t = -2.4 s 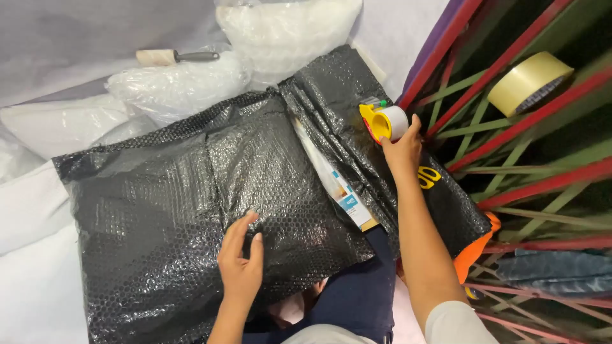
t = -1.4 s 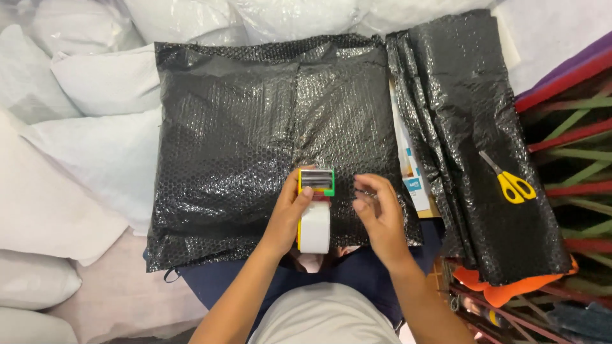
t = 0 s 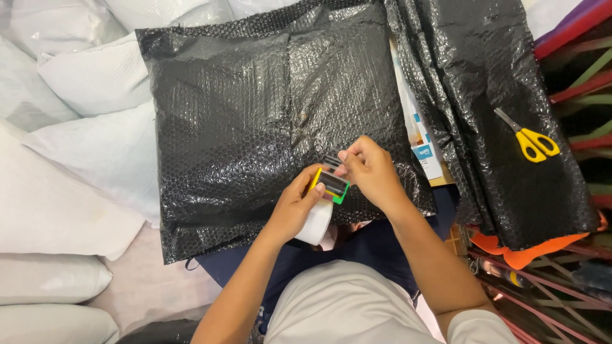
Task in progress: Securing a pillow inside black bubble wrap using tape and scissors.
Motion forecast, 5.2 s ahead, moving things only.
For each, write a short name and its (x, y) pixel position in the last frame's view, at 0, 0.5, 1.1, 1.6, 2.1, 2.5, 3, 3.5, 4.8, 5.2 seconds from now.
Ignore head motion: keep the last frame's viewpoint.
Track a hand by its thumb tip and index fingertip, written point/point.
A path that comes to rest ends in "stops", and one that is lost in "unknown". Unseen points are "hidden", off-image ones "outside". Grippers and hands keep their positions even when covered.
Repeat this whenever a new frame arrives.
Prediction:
yellow tape dispenser with tape roll: (319, 203) (319, 195) (323, 200) (320, 187) (319, 181) (318, 180) (324, 190) (315, 199) (293, 198) (292, 203)
yellow-handled scissors: (529, 139) (529, 139) (529, 139) (527, 145) (523, 150) (523, 156) (406, 139) (345, 116) (363, 153) (355, 156)
left hand: (321, 187)/(327, 170) (325, 186)/(330, 150) (328, 190)/(341, 155) (315, 180)/(329, 133) (317, 170)/(327, 126) (316, 170)/(325, 129) (326, 179)/(335, 134) (321, 188)/(329, 143) (297, 188)/(302, 137) (296, 194)/(302, 139)
right hand: (341, 155)/(345, 160) (339, 143)/(342, 145) (339, 139)/(330, 131) (526, 148)/(532, 144) (533, 167)/(540, 155) (524, 170)/(543, 175) (386, 151)/(416, 118) (340, 134)/(365, 107) (368, 166)/(365, 155) (370, 166)/(361, 160)

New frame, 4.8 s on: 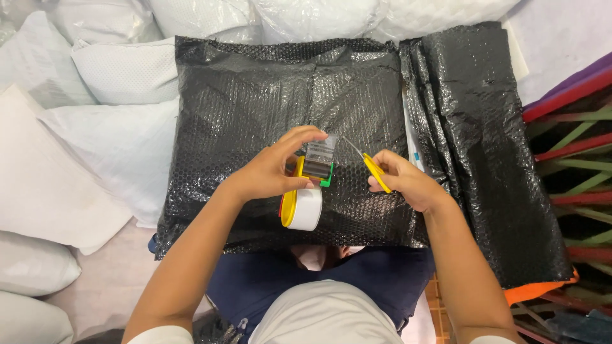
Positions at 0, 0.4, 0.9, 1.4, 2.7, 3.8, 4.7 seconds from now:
yellow tape dispenser with tape roll: (305, 191) (305, 195) (303, 196) (302, 195) (304, 198) (357, 155) (466, 108)
yellow-handled scissors: (371, 167) (365, 167) (360, 166) (358, 163) (352, 164) (495, 150) (503, 157)
small piece of clear tape: hidden hidden hidden hidden hidden (322, 99) (354, 137)
left hand: (310, 184)/(324, 137) (309, 188)/(324, 138) (307, 189)/(324, 138) (306, 190)/(322, 139) (308, 194)/(326, 143) (351, 141)/(320, 90) (360, 155)/(350, 125)
right hand: (374, 180)/(372, 171) (376, 179)/(368, 173) (370, 176)/(368, 171) (369, 169)/(368, 169) (361, 170)/(364, 171) (487, 164)/(503, 163) (447, 128)/(458, 131)

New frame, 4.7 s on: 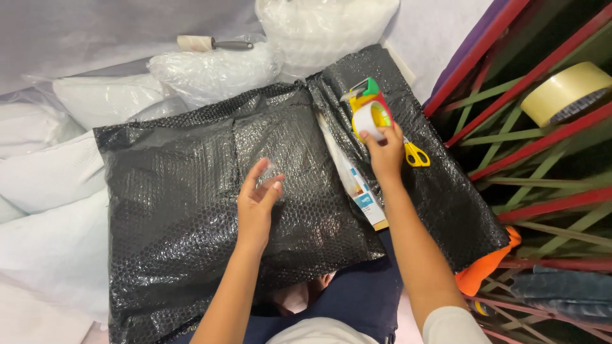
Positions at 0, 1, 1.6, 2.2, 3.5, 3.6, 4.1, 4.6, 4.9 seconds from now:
yellow tape dispenser with tape roll: (369, 112) (380, 102) stops
small piece of clear tape: (271, 170) (269, 204) (264, 219) (262, 238) (289, 203) (286, 178) (259, 171) stops
left hand: (279, 185)/(264, 160) (271, 216)/(269, 194) (259, 248)/(260, 214) (247, 246)/(250, 243) (213, 229)/(214, 226) (220, 222)/(201, 194) (229, 211)/(224, 193) (230, 209)/(230, 196) (241, 213)/(232, 192)
right hand: (361, 133)/(372, 132) (315, 177)/(316, 170) (270, 220)/(268, 217) (274, 235)/(269, 233) (291, 209)/(292, 205) (281, 192)/(287, 178) (258, 207)/(264, 176) (256, 208)/(260, 179) (260, 209)/(263, 182)

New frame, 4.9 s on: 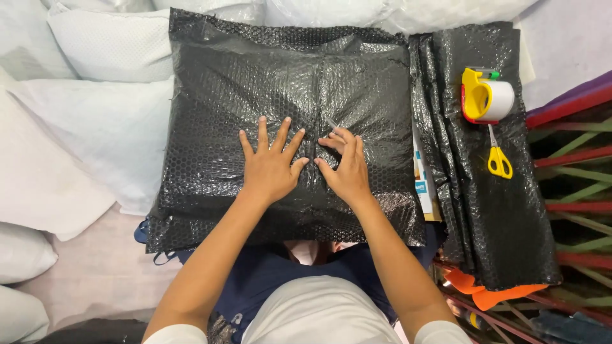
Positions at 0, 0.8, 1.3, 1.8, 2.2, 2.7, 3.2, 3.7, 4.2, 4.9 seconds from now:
small piece of clear tape: (334, 125) (330, 105) (327, 106) (329, 113) (331, 121) (331, 120) (316, 161) (310, 173) (308, 179) (308, 180)
left hand: (305, 159)/(300, 133) (301, 145)/(308, 130) (304, 146)/(304, 118) (304, 147)/(302, 122) (304, 143)/(301, 138) (298, 167)/(300, 137) (299, 168)/(300, 145) (301, 166)/(307, 151) stops
right hand: (319, 161)/(334, 134) (323, 144)/(333, 111) (318, 143)/(331, 111) (325, 128)/(331, 120) (333, 125)/(333, 126) (333, 125)/(336, 126) (320, 161)/(320, 158) (318, 177)/(318, 173) (312, 185)/(315, 184) (311, 186)/(318, 187)

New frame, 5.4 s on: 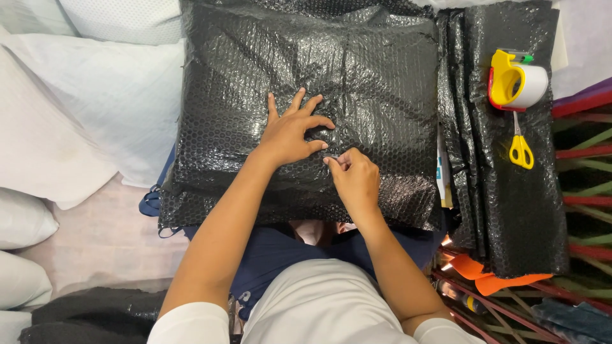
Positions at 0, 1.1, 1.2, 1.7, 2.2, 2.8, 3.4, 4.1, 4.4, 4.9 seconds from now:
yellow tape dispenser with tape roll: (516, 81) (516, 81) (516, 81) (516, 81) (516, 81) (516, 81) (516, 81) (516, 81) (497, 76) (457, 107)
left hand: (324, 146)/(330, 128) (330, 160)/(330, 128) (330, 159)/(331, 128) (331, 160)/(331, 128) (331, 160)/(330, 127) (330, 159)/(330, 127) (333, 153)/(331, 124) (360, 128)/(368, 109) (416, 116)/(425, 101) (446, 98)/(422, 84)
right hand: (327, 163)/(341, 166) (336, 165)/(343, 157) (333, 163)/(344, 157) (335, 160)/(338, 165) (334, 168)/(341, 164) (334, 178)/(335, 160) (334, 180)/(333, 159) (497, 119)/(536, 111) (474, 96)/(502, 95) (419, 149)/(454, 141)

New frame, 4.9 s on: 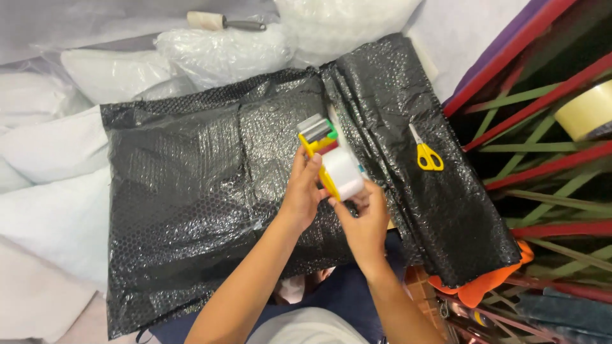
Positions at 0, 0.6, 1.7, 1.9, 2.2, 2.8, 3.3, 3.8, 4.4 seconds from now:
yellow tape dispenser with tape roll: (330, 160) (299, 262) (283, 281) (281, 284) (280, 291) (281, 294) (273, 275) (269, 279) (266, 282)
left hand: (319, 155)/(309, 141) (315, 259)/(307, 221) (294, 263)/(293, 238) (292, 267)/(283, 234) (294, 280)/(299, 244) (292, 281)/(299, 242) (275, 263)/(283, 223) (275, 266)/(280, 222) (270, 271)/(278, 224)
right hand: (328, 199)/(356, 182) (312, 223)/(313, 224) (312, 229)/(313, 236) (311, 231)/(314, 238) (306, 235)/(311, 242) (306, 234)/(300, 228) (426, 182)/(437, 175) (442, 173)/(447, 179) (431, 172)/(441, 171)

